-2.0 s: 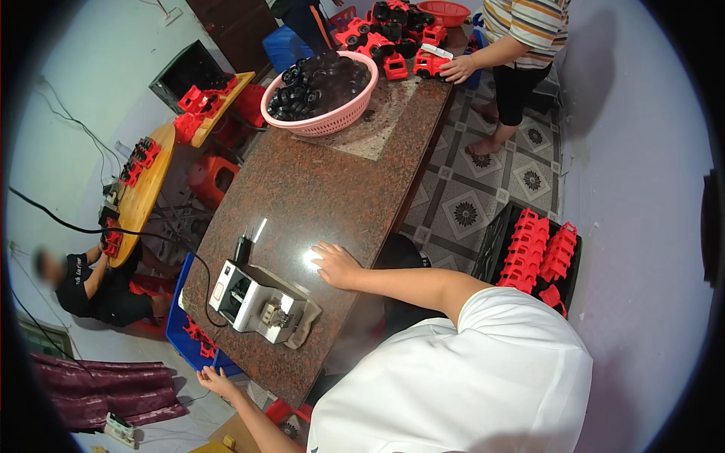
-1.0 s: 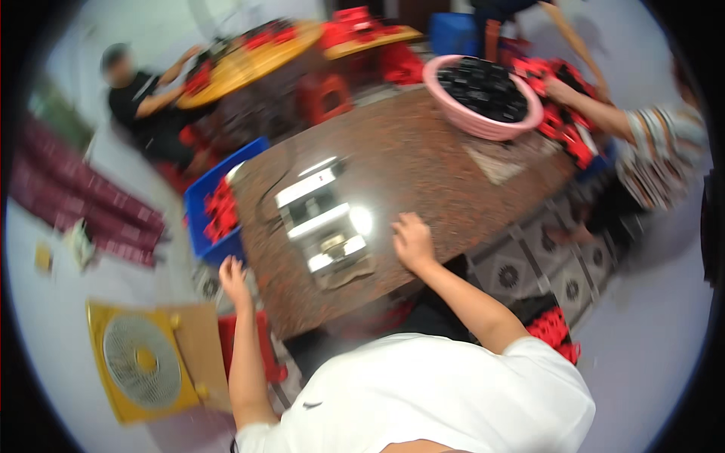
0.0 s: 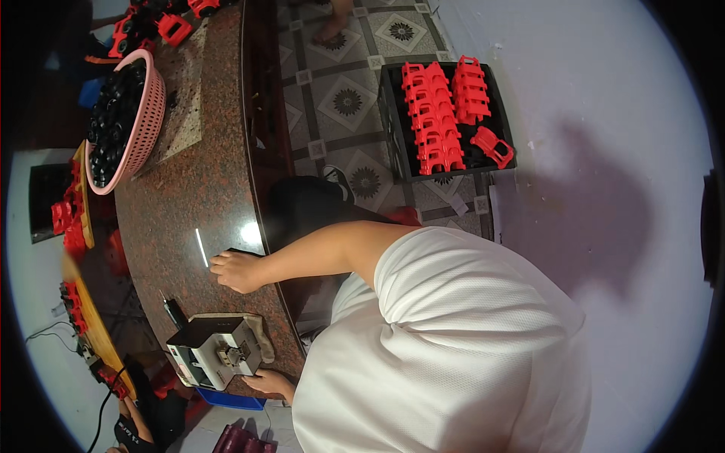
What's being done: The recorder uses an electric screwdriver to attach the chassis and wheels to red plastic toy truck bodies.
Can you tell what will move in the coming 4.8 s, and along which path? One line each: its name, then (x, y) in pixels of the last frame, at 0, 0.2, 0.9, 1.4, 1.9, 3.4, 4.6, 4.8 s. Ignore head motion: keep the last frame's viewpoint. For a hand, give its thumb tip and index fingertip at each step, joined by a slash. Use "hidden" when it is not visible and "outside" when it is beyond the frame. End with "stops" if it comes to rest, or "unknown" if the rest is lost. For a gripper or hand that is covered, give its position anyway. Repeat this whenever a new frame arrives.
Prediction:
black corded electric screwdriver: (176, 315) (176, 315) (176, 315) (176, 315) hidden (196, 266) (200, 282) (201, 280)
left hand: (254, 371)/(242, 375) (263, 378)/(251, 379) outside/(179, 451) outside outside (168, 316)/(173, 295) (171, 326)/(179, 307) (171, 326)/(179, 306)
right hand: (231, 286)/(227, 280) (237, 293)/(234, 290) (220, 271)/(203, 264) (168, 252)/(156, 242) (206, 248)/(196, 241) (183, 324)/(184, 316) (251, 310)/(257, 314) (247, 309)/(256, 311)

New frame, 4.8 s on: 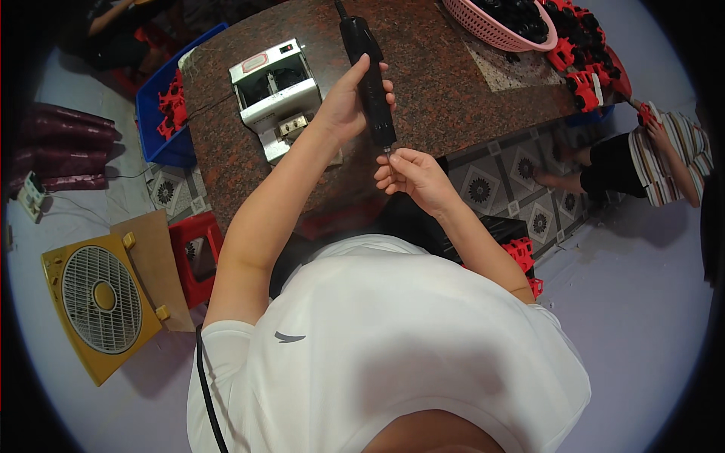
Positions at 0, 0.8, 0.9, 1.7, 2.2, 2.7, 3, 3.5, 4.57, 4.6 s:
black corded electric screwdriver: (368, 83) (381, 81) (376, 83) (379, 89) (387, 104) (392, 112) (393, 110) (392, 110) (402, 110) (403, 109)
left hand: (365, 53)/(384, 67) (391, 83)/(380, 73) (390, 84)/(381, 79) (388, 91)/(376, 80) (397, 103)/(380, 95) (392, 109)/(387, 104) (394, 108)/(387, 103) (399, 112)/(387, 106) (412, 108)/(395, 104) (415, 108)/(396, 102)
right hand: (394, 155)/(381, 162) (393, 163)/(379, 169) (390, 164)/(376, 169) (386, 166)/(370, 168) (397, 144)/(379, 143) (419, 145)/(384, 148) (418, 145)/(383, 147) (410, 145)/(380, 146) (417, 144)/(391, 138) (418, 143)/(393, 136)

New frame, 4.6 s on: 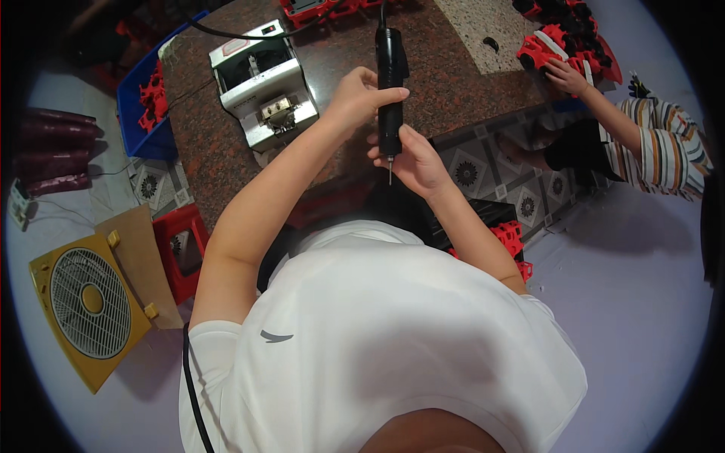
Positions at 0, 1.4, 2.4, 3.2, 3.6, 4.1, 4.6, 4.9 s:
black corded electric screwdriver: (390, 91) (404, 93) (393, 22) (341, 15) (333, 15) (318, 13) (302, 15) (302, 18)
left hand: (404, 89)/(383, 83) (400, 82)/(397, 82) (394, 4)/(408, 15) outside/(359, 4) outside/(348, 5) outside outside outside
right hand: (407, 124)/(380, 118) (421, 127)/(390, 120) (391, 98)/(399, 79) (347, 89)/(362, 68) (337, 95)/(358, 69) (338, 95)/(345, 75) (338, 83)/(323, 80) (329, 78)/(313, 84)

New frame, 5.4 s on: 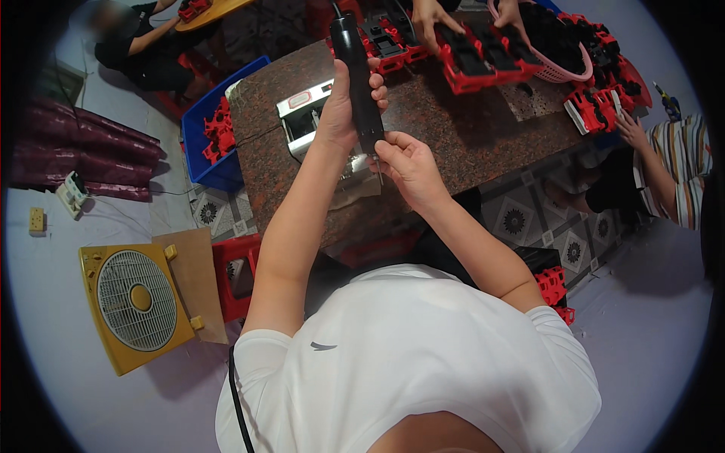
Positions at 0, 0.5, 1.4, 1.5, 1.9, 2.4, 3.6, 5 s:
black corded electric screwdriver: (359, 85) (316, 92) (315, 105) (316, 106) (392, 112) (416, 131) (408, 115) (410, 113)
left hand: (330, 60)/(376, 63) (281, 71)/(327, 61) (291, 78)/(324, 78) (293, 77)/(326, 78) (377, 84)/(391, 78) (405, 94)/(411, 92) (391, 142)/(416, 148) (406, 160)/(406, 143)
right hand: (378, 142)/(371, 137) (359, 158)/(347, 160) (346, 175)/(336, 173) (349, 171)/(339, 172) (403, 87)/(379, 90) (434, 94)/(403, 97) (413, 81)/(398, 89) (404, 88)/(395, 94)

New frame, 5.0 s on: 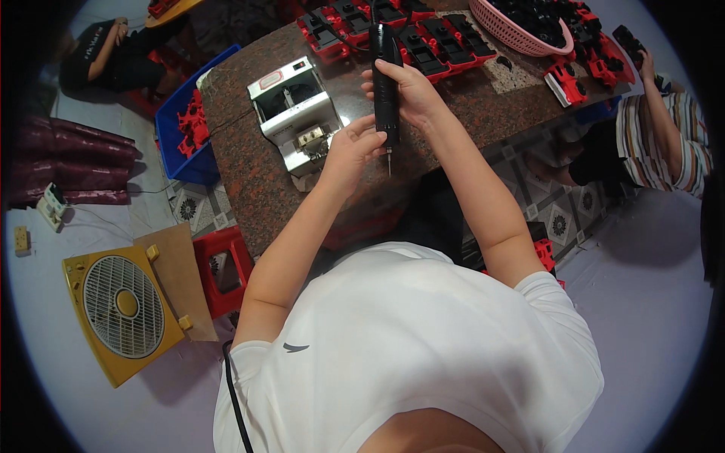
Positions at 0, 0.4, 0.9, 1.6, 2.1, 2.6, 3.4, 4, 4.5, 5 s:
black corded electric screwdriver: (385, 85) (383, 86) (386, 88) (392, 113) (394, 117) (406, 125) (406, 128) (406, 128) (406, 128) (392, 126)
left hand: (383, 132)/(383, 116) (382, 133)/(380, 117) (377, 129)/(386, 119) (389, 150)/(393, 141) (398, 152)/(397, 143) (402, 163)/(407, 154) (401, 165)/(406, 157) (401, 165)/(406, 157) (401, 165)/(406, 157) (391, 161)/(403, 159)
right hand: (378, 60)/(369, 67) (375, 59)/(375, 71) (383, 60)/(372, 70) (395, 95)/(378, 97) (392, 97)/(379, 102) (405, 103)/(388, 102) (407, 105)/(386, 101) (407, 104)/(384, 102) (407, 104)/(385, 102) (391, 100)/(371, 103)

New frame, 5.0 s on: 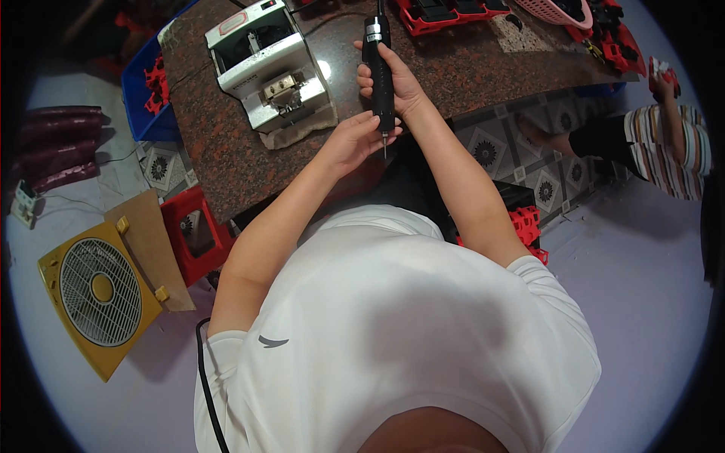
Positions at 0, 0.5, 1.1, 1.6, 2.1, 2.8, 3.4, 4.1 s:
black corded electric screwdriver: (381, 75) (373, 77) (373, 78) (360, 72) (362, 72) (380, 74) stops
left hand: (377, 115)/(391, 113) (373, 121)/(383, 116) (370, 120)/(378, 115) (353, 119)/(371, 113) (357, 121)/(373, 112) (361, 118)/(370, 111) (368, 125)/(379, 111) (386, 138)/(376, 117)
right hand: (381, 45)/(356, 46) (374, 48)/(348, 50) (374, 54)/(353, 54) (371, 99)/(355, 69) (371, 97)/(359, 65) (391, 59)/(368, 54) (391, 61)/(365, 54) unknown

